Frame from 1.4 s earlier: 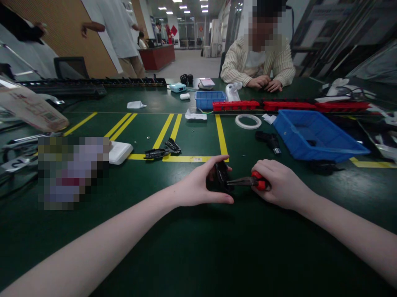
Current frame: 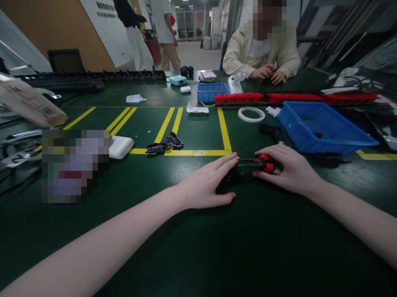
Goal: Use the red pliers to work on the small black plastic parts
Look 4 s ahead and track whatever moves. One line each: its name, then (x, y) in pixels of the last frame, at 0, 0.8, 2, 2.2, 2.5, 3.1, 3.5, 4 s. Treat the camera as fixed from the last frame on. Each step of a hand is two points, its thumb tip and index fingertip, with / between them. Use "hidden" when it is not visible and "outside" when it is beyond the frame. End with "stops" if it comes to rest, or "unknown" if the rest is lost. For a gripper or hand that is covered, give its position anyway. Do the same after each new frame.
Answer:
red-handled needle-nose pliers: (263, 163) (257, 174) stops
left hand: (234, 196)/(242, 160) (237, 197)/(234, 178) (237, 197)/(234, 178) (237, 196)/(233, 178) (237, 196)/(234, 179) (236, 196)/(234, 179) (237, 196)/(235, 178) (233, 191)/(237, 178)
right hand: (255, 174)/(256, 157) (255, 179)/(256, 167) (253, 178)/(256, 169) stops

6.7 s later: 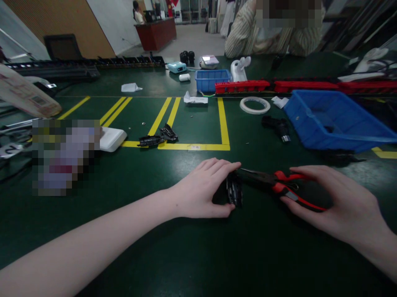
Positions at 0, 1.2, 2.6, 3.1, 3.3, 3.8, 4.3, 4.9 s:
red-handled needle-nose pliers: (280, 183) (279, 194) (279, 202) stops
small black plastic part: (233, 189) (228, 180) (229, 193) stops
left hand: (233, 208)/(244, 168) (222, 184)/(240, 168) (237, 210)/(235, 188) (239, 209)/(236, 186) (239, 210)/(236, 186) (237, 211)/(237, 187) stops
right hand: (284, 197)/(290, 173) (286, 206)/(286, 185) (286, 212)/(283, 189) (287, 213)/(285, 190) (286, 210)/(284, 189) (286, 212)/(283, 191) (286, 211)/(284, 190) (287, 209)/(284, 188)

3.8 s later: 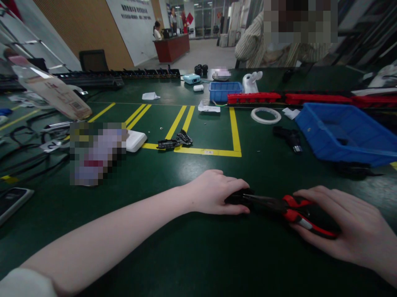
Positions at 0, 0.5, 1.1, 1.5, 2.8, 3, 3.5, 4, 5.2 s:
red-handled needle-nose pliers: (290, 208) (291, 209) (291, 209) (292, 208) (292, 209) (290, 209) (289, 207) (286, 206) (284, 187)
small black plastic part: (241, 198) (241, 198) (242, 197) (241, 199) (241, 197) (241, 197) (240, 195) (240, 196) (238, 190)
left hand: (248, 215)/(248, 193) (246, 214)/(250, 190) (246, 214)/(251, 191) (249, 215)/(250, 189) (253, 217)/(237, 191) (252, 217)/(238, 193) (250, 216)/(239, 193) (251, 215)/(242, 191) (238, 185)/(247, 172)
right hand: (298, 221)/(296, 199) (298, 219)/(296, 198) (299, 218)/(296, 196) (298, 217)/(297, 196) (297, 219)/(297, 197) (296, 219)/(294, 197) (295, 219)/(293, 197) (293, 218)/(291, 196) (289, 201)/(291, 177)

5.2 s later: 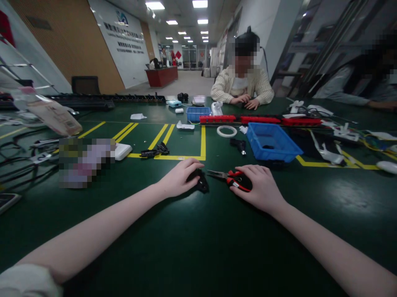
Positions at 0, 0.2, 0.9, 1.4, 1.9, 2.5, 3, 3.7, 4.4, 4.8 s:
red-handled needle-nose pliers: (231, 177) (235, 179) (238, 182) (233, 189) (231, 190) (229, 191) (227, 191) (225, 191) stops
left hand: (199, 178)/(206, 168) (199, 175)/(205, 167) (206, 199)/(212, 172) (209, 196)/(212, 172) (209, 199)/(212, 172) (209, 198)/(213, 174) (209, 199)/(213, 173) (210, 197)/(213, 173) (208, 197)/(211, 184) (204, 187)/(209, 185)
right hand: (233, 186)/(236, 171) (234, 183)/(233, 170) (230, 188)/(235, 178) (229, 195)/(232, 183) (229, 197)/(231, 186) (228, 195)/(233, 189) (229, 194)/(233, 189) (229, 194)/(232, 186) stops

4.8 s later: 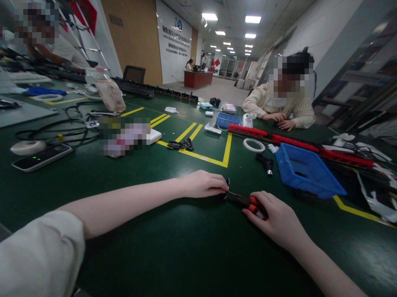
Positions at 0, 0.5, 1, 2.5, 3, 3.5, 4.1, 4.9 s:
red-handled needle-nose pliers: (252, 204) (256, 198) (256, 196) hidden (265, 201) stops
small black plastic part: (225, 188) (225, 188) (223, 193) (221, 189) (219, 191) (214, 190) (215, 189) (220, 184)
left hand: (223, 193)/(228, 193) (222, 195)/(221, 195) (223, 194)/(225, 190) (214, 191)/(218, 189) (211, 189)/(218, 187) (209, 188)/(210, 187) (209, 189)/(209, 186) (213, 178)/(218, 178)
right hand: (246, 210)/(249, 202) (249, 205)/(254, 197) (248, 203)/(255, 193) unknown

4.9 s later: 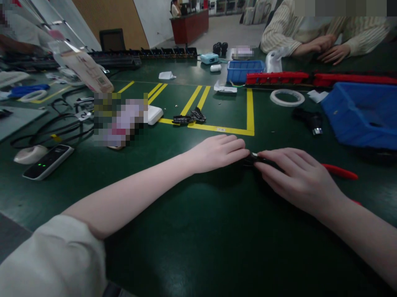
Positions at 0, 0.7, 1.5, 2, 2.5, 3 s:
small black plastic part: (250, 159) (240, 142) (248, 167) (248, 166) (252, 169) (247, 166)
left hand: (241, 154)/(245, 153) (230, 145)/(244, 130) (245, 159)/(254, 157) (245, 159)/(254, 156) (247, 163)/(257, 161) (247, 161)/(256, 162)
right hand: (265, 172)/(256, 169) (252, 181)/(249, 182) (266, 171)/(259, 168) (270, 173)/(258, 171) (276, 172)/(262, 171) (267, 169)/(259, 172)

